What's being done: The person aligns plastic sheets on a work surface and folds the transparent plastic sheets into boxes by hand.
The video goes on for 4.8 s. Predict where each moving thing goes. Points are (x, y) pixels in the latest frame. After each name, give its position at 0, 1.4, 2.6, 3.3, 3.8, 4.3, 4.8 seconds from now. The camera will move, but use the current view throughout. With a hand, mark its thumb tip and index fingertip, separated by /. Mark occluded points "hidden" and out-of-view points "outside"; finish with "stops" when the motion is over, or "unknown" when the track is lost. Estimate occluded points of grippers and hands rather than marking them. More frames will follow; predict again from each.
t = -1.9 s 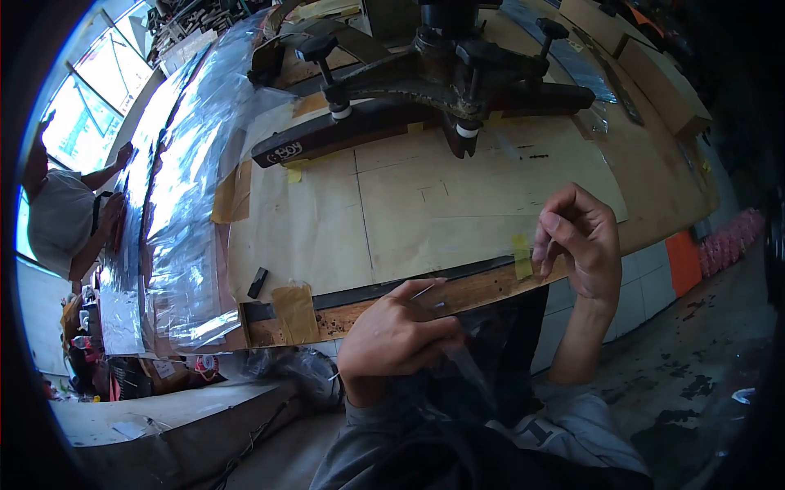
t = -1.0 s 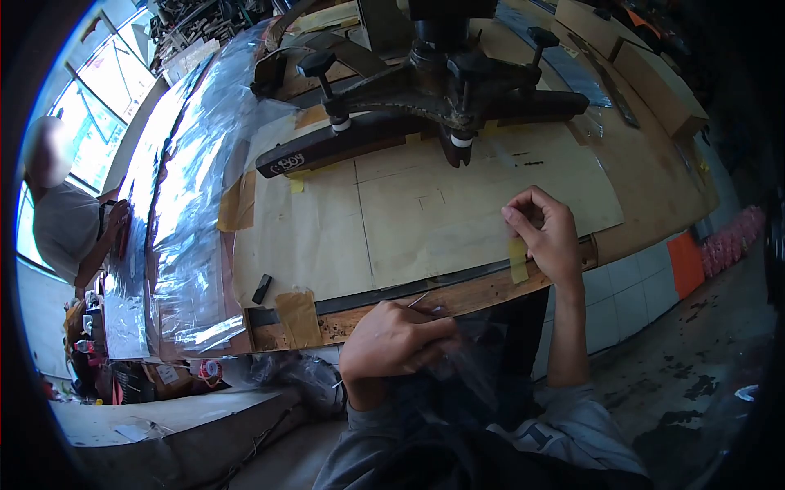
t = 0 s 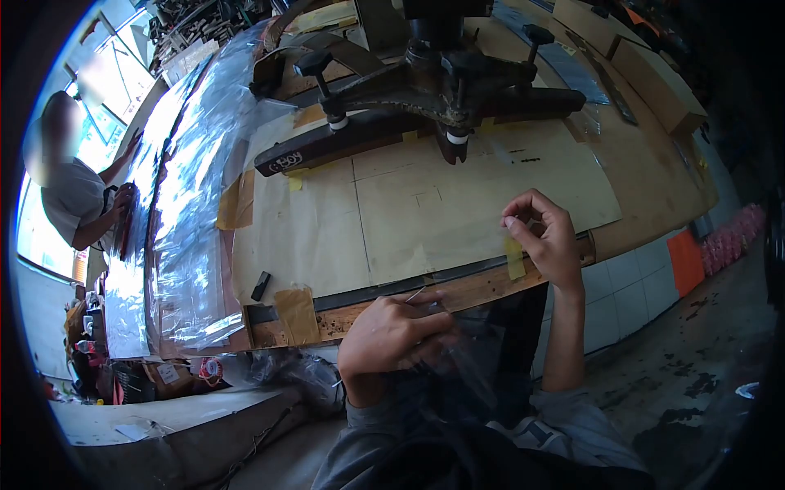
transparent plastic sheet: (470, 304) (459, 381) (470, 362) (470, 318) (460, 299) (466, 280) (463, 279)
left hand: (451, 340)/(452, 332) (419, 371)/(425, 375) (485, 386)/(468, 328) (431, 393)/(422, 376) (448, 349)/(445, 333) (440, 320)/(462, 275) (439, 321)/(449, 280)
right hand: (507, 219)/(508, 217) (503, 366)/(495, 355) (481, 347)/(505, 308) (555, 225)/(561, 203) (507, 208)/(530, 185) (480, 240)/(495, 208) (480, 265)/(502, 212)

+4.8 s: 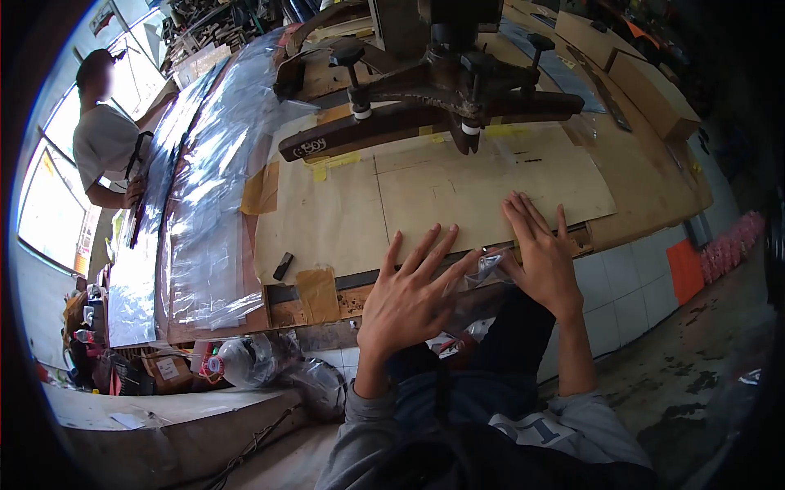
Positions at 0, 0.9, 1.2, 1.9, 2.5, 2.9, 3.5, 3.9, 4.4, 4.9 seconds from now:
transparent plastic sheet: (476, 260) (471, 247) (466, 244) (465, 247) (462, 244) stops
left hand: (455, 299)/(464, 260) (457, 289)/(448, 250) (458, 288)/(454, 254) (454, 286)/(454, 258) (445, 285)/(447, 259) (446, 285)/(448, 258) (447, 283)/(445, 261) (444, 283)/(448, 259) (447, 280)/(444, 259) (449, 279)/(441, 259)
right hand: (491, 247)/(510, 201) (475, 156)/(487, 150) (475, 176)/(491, 167) (473, 219)/(493, 179) unknown

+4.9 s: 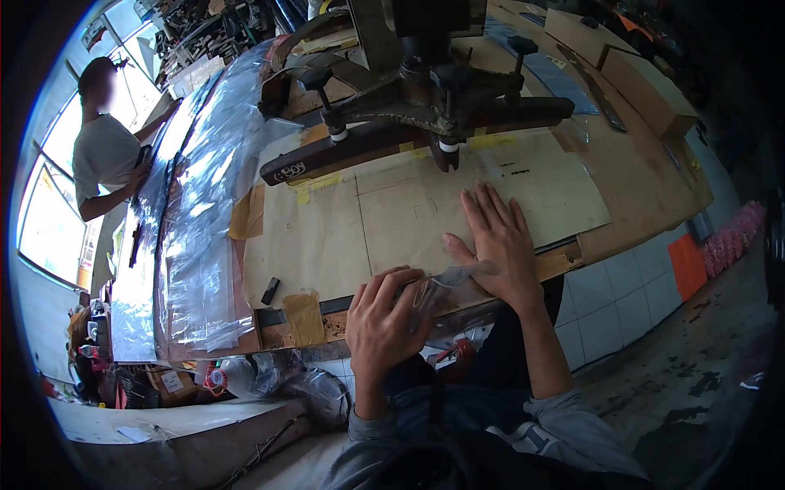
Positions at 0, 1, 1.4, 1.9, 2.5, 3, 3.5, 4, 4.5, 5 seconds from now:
transparent plastic sheet: (444, 263) (440, 283) (444, 282) (444, 280) (444, 279) (445, 279) (444, 282) (444, 262) (444, 257) (444, 253)
left hand: (430, 303)/(421, 284) (428, 299)/(428, 272) stops
right hand: (450, 237)/(472, 191) (444, 235)/(471, 201) (446, 240)/(471, 209) (441, 231)/(467, 205) (440, 229)/(468, 206) (441, 230)/(469, 204) (447, 231)/(473, 202) (451, 234)/(476, 195) (450, 235)/(471, 191) (449, 236)/(470, 191)

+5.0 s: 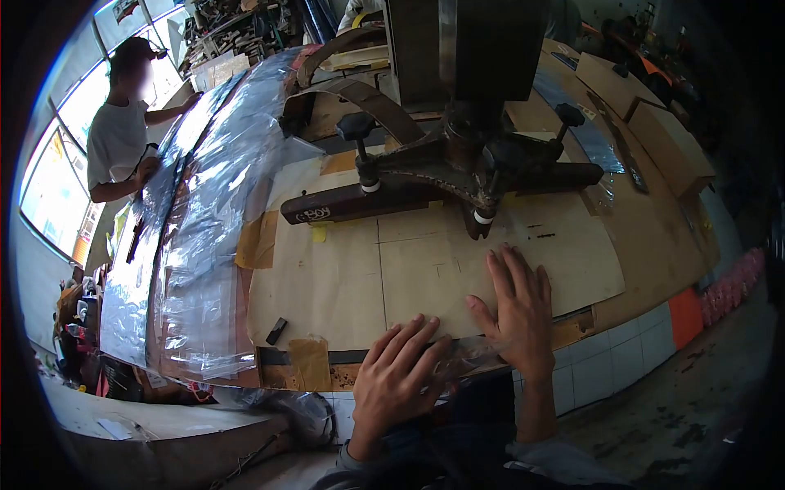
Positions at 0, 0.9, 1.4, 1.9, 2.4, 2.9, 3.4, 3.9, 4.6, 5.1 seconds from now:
transparent plastic sheet: (464, 318) (464, 319) (465, 319) (464, 320) (464, 320) (463, 323) (466, 331) (475, 341) (471, 317) (474, 328)
left hand: (437, 364)/(447, 340) (437, 371)/(444, 338) (437, 369)/(445, 338) (437, 372)/(446, 338) (438, 372)/(445, 338) (439, 368)/(446, 336) (442, 370)/(452, 335) (433, 399)/(478, 344) (440, 389)/(465, 352) (442, 391)/(462, 353)

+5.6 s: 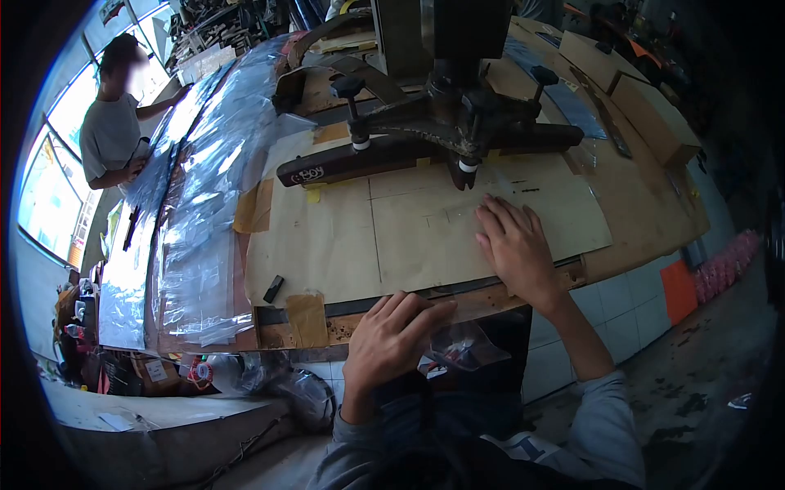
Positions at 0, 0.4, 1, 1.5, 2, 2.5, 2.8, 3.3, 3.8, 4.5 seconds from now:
transparent plastic sheet: (460, 288) (458, 294) (457, 271) (463, 256) stops
left hand: (431, 329)/(452, 303) (417, 333)/(444, 307) (410, 306)/(425, 287) (436, 298)/(452, 280) (432, 301)/(450, 273) (435, 301)/(451, 274) (446, 301)/(464, 279) (444, 298)/(460, 277) stops
right hand: (480, 240)/(483, 207) (472, 279)/(489, 231) (469, 206)/(477, 179) (475, 194)/(477, 185) (475, 192)/(475, 183) (469, 190)/(471, 177) (469, 184)/(472, 177) (477, 193)/(480, 185) (473, 242)/(480, 209) (472, 233)/(479, 202)

